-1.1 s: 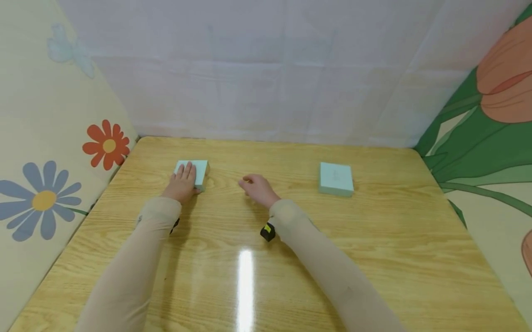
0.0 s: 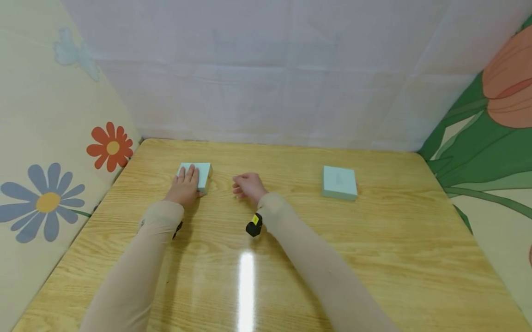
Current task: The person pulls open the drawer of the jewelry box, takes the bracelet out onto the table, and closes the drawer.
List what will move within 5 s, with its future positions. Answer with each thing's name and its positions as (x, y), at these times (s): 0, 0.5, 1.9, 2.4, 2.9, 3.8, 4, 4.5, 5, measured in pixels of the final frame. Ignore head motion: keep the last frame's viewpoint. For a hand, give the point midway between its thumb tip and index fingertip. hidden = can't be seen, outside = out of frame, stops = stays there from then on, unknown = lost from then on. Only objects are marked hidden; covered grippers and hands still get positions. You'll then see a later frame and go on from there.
right hand: (234, 179) (228, 180) (214, 182) (212, 182) (209, 182) (210, 181) stops

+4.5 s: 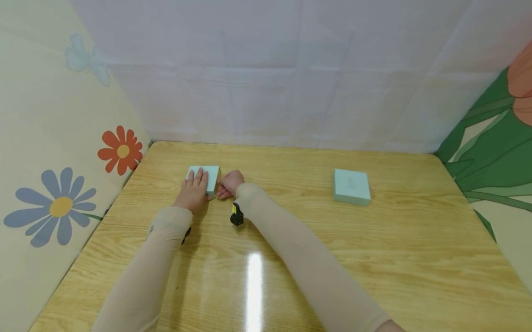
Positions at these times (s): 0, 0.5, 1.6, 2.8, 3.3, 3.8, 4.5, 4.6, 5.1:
right hand: (219, 185) (222, 185) (227, 183) (231, 184) (231, 183) (232, 182) stops

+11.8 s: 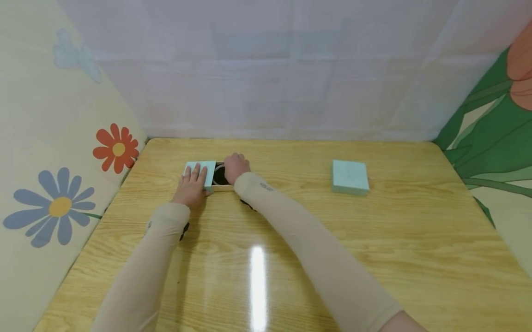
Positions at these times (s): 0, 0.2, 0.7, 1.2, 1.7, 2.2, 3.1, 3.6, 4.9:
pale bangle bracelet: (225, 174) (226, 174) (228, 175) (234, 174) (238, 173) (246, 170) (260, 172) (263, 173) (265, 175)
right hand: (229, 169) (230, 170) (236, 170) (238, 167) (244, 167) (254, 164) (269, 166) (271, 169) (275, 172)

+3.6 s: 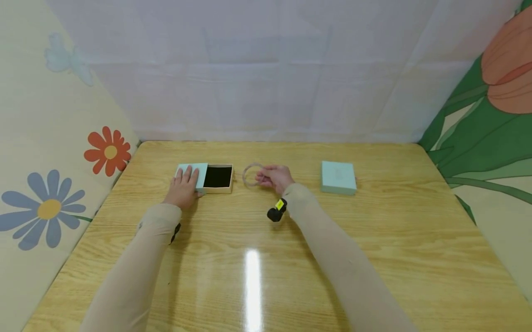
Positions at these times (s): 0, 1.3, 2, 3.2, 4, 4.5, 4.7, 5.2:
right hand: (262, 170) (267, 173) (267, 175) (257, 170) (242, 177) (238, 180) stops

